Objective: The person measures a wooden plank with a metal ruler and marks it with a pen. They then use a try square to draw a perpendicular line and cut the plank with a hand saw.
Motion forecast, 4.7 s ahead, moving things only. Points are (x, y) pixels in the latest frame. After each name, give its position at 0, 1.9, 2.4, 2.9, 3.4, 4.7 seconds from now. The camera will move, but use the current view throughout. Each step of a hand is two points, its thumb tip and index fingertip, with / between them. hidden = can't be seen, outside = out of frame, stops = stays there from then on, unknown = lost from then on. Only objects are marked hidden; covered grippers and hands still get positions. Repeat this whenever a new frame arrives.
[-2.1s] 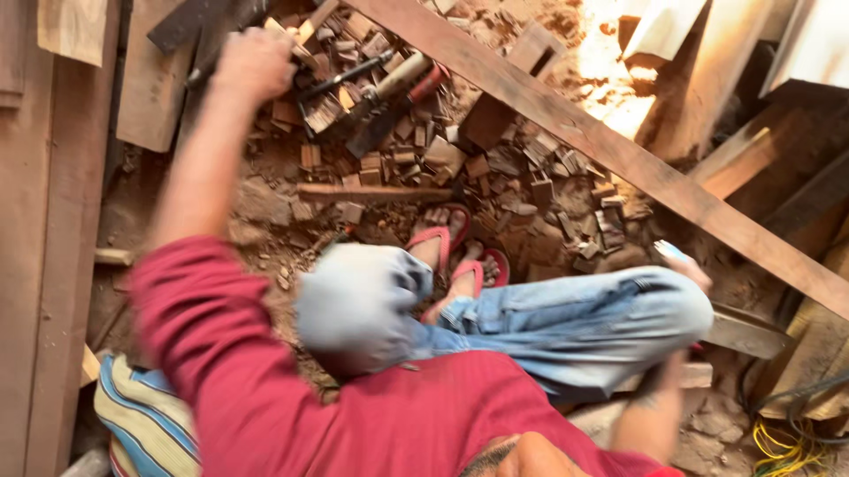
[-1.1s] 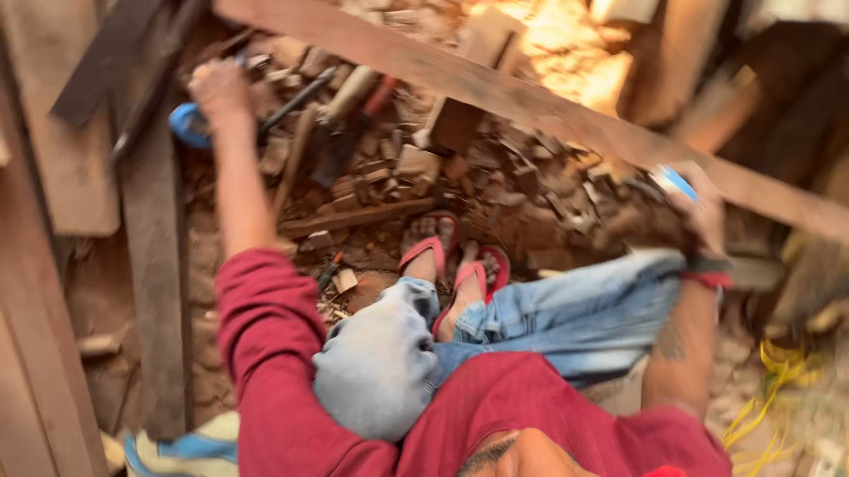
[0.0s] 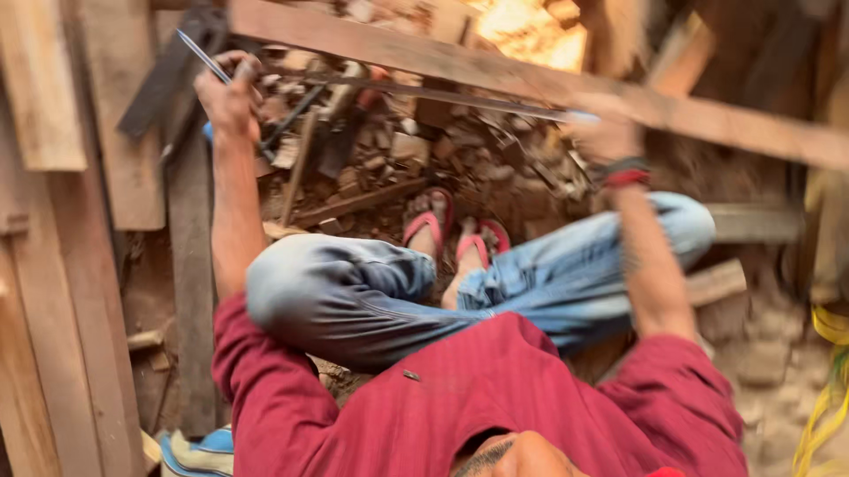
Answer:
blue and silver tape measure: (580, 121) (572, 98) (565, 99) (560, 102) (577, 99) (510, 126)
light blue pen: (204, 57) (436, 22) (468, 65) (463, 72) (476, 65) (415, 88)
left hand: (263, 57)/(259, 58) (440, 56)/(443, 53) (501, 62)/(508, 61) (497, 74)/(498, 74) (511, 69)/(508, 66) (441, 57)/(440, 59)
right hand: (576, 138)/(584, 133) (555, 69)/(587, 52) (556, 89)/(571, 76) (550, 93)/(566, 77) (563, 96)/(576, 80) (495, 120)/(502, 115)

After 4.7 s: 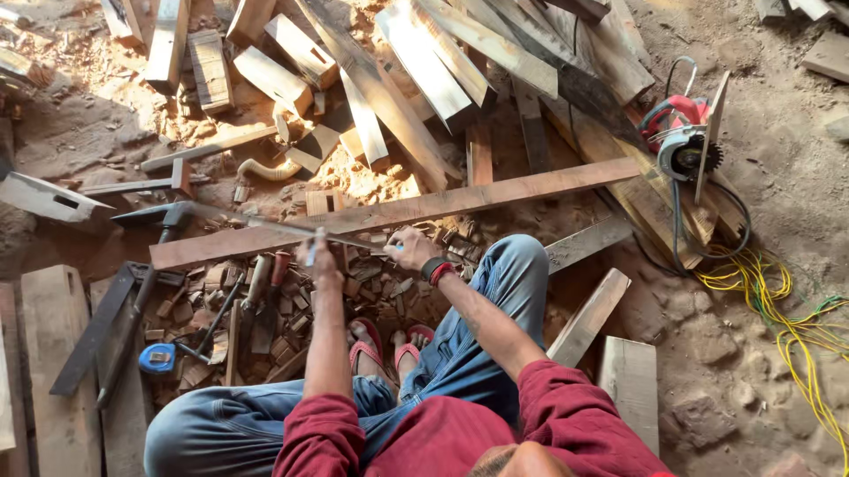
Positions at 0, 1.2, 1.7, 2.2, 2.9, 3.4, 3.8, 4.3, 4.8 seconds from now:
blue and silver tape measure: (395, 248) (396, 237) (359, 241) (310, 232) (314, 237) (314, 235) stops
light blue pen: (312, 252) (312, 232) (348, 236) (315, 228) (324, 230) stops
left hand: (322, 225)/(324, 227) (332, 203)/(335, 196) (370, 237)/(365, 230) (332, 225)/(322, 224) (328, 218)/(327, 223) (325, 215)/(328, 223) stops
right hand: (382, 248)/(388, 244) (403, 211)/(405, 215) (494, 178)/(483, 190) (512, 179)/(510, 192) (514, 185)/(517, 196) (513, 187)/(519, 194) (510, 186)/(516, 192) (507, 188)/(515, 192) (465, 175)/(470, 172)

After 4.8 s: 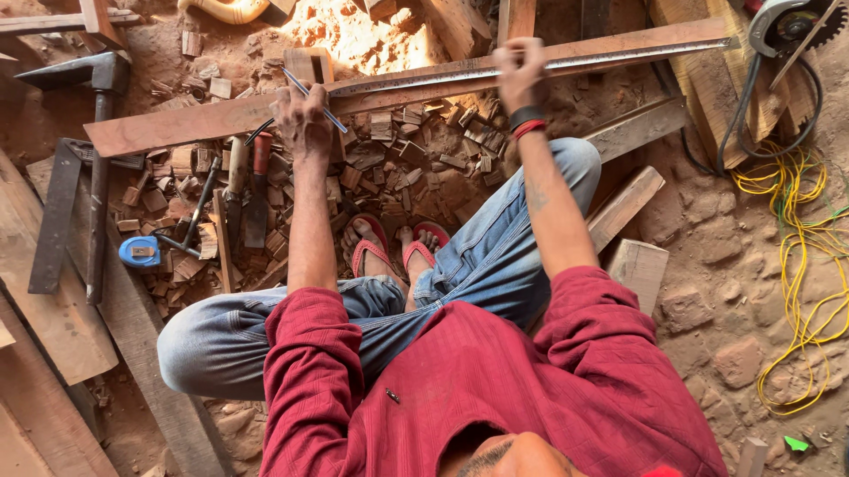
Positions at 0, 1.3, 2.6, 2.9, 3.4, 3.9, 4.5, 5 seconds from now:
blue and silver tape measure: (305, 102) (358, 110) (285, 102) (284, 103) (285, 106) (286, 106) (287, 106) (367, 121)
light blue pen: (316, 101) (369, 107) (298, 90) (296, 92) (298, 96) (299, 96) (298, 97) (371, 113)
left hand: (312, 76)/(320, 86) (376, 101)/(382, 67) (302, 66)/(303, 78) (304, 66)/(302, 83) (302, 72)/(305, 78) (305, 74)/(305, 79) (307, 74)/(307, 80) (377, 120)/(387, 112)
right hand: (502, 32)/(509, 29) (424, 99)/(420, 101) (451, 97)/(443, 107) (447, 100)/(440, 107) (435, 104)/(433, 108) (430, 109)/(428, 113) (426, 113)/(423, 118) (476, 80)/(461, 80)

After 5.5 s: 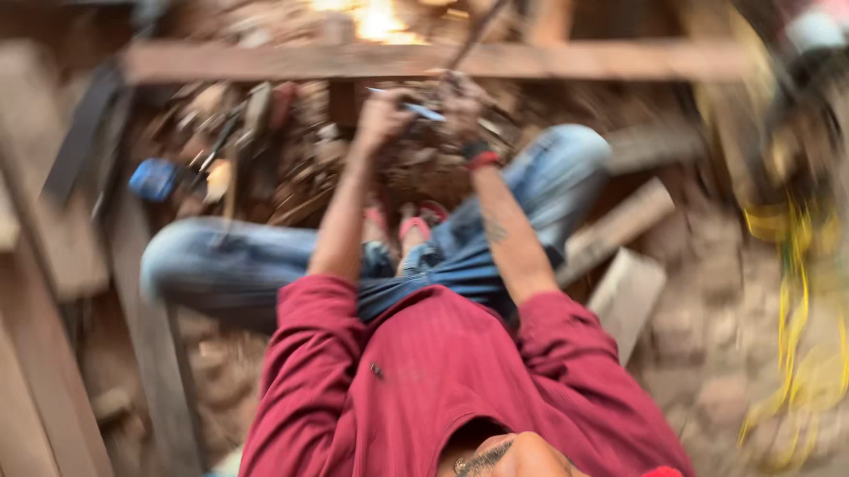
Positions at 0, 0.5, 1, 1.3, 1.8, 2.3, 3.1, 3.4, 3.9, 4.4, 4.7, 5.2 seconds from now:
blue and silver tape measure: (444, 95) (404, 105) (471, 106) (477, 103) (481, 105) (485, 78) (491, 70) (490, 74) (491, 78) (492, 79) (492, 78) (482, 111)
light blue pen: (409, 105) (383, 107) (372, 99) (375, 94) (381, 95) (342, 103) (364, 62) (372, 62) (373, 68) (372, 67) (370, 65) (282, 92)
left hand: (417, 108)/(425, 95) (391, 93)/(383, 91) (377, 92)/(378, 101) (380, 90)/(382, 98) (384, 93)/(385, 99) (354, 97)/(362, 95) (387, 52)/(391, 50) (398, 56)/(399, 57) (397, 62)/(399, 63) (398, 62)/(399, 62) (396, 51)/(398, 52) (297, 69)/(293, 78)
right hand: (427, 69)/(420, 62) (391, 104)/(396, 93) (462, 109)/(465, 103) (470, 104)/(471, 101) (475, 101)/(477, 101) (473, 70)/(483, 75) (475, 71)/(489, 68) (475, 75)/(490, 73) (479, 78)/(492, 75) (477, 78)/(492, 76) (476, 76)/(491, 74) (467, 96)/(470, 97)

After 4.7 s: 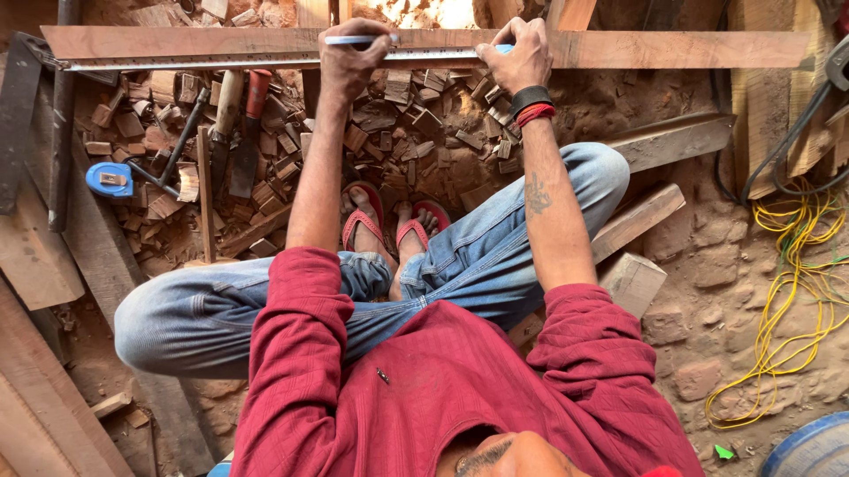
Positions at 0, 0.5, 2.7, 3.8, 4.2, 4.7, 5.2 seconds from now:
blue and silver tape measure: (503, 50) (492, 104) (447, 151) stops
light blue pen: (358, 40) (254, 79) hidden (362, 131) (332, 119) (339, 62) (339, 52)
black metal try square: (16, 119) hidden hidden (369, 66) (367, 92) (364, 100) (365, 99)
long reddish wooden plank: (427, 45) (427, 45) (357, 53) (365, 49) stops
left hand: (390, 23)/(392, 24) (270, 50)/(265, 59) unknown
right hand: (484, 46)/(502, 45) (473, 76)/(477, 76) (385, 63)/(389, 23) (370, 22)/outside stops

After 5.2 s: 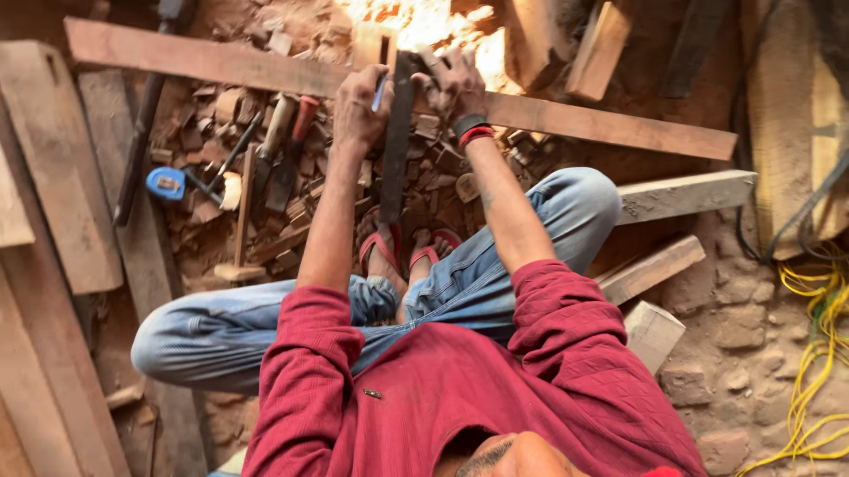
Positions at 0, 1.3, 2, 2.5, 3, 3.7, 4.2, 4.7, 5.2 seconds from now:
light blue pen: (379, 93) (329, 97) (306, 131) (319, 134) (342, 138) (376, 136) (362, 150) (348, 164) (357, 156)
black metal try square: (398, 135) (512, 58) (402, 97) stops
long reddish wooden plank: (405, 93) (394, 124) (387, 123) stops
left hand: (389, 86)/(385, 75) (334, 120)/(338, 95) (327, 127)/(297, 106) (340, 135)/(313, 112) (365, 135)/(342, 114) (374, 126)/(379, 134) (359, 194)/(352, 187) (354, 158)/(350, 150) (363, 150)/(359, 141)
right hand: (408, 67)/(416, 36) (510, 63)/(505, 53) (428, 155)/(416, 128) (428, 155)/(418, 129) (425, 154)/(413, 130) (412, 148)/(403, 141) (429, 160)/(419, 137) (429, 153)/(420, 133) (426, 159)/(414, 136)

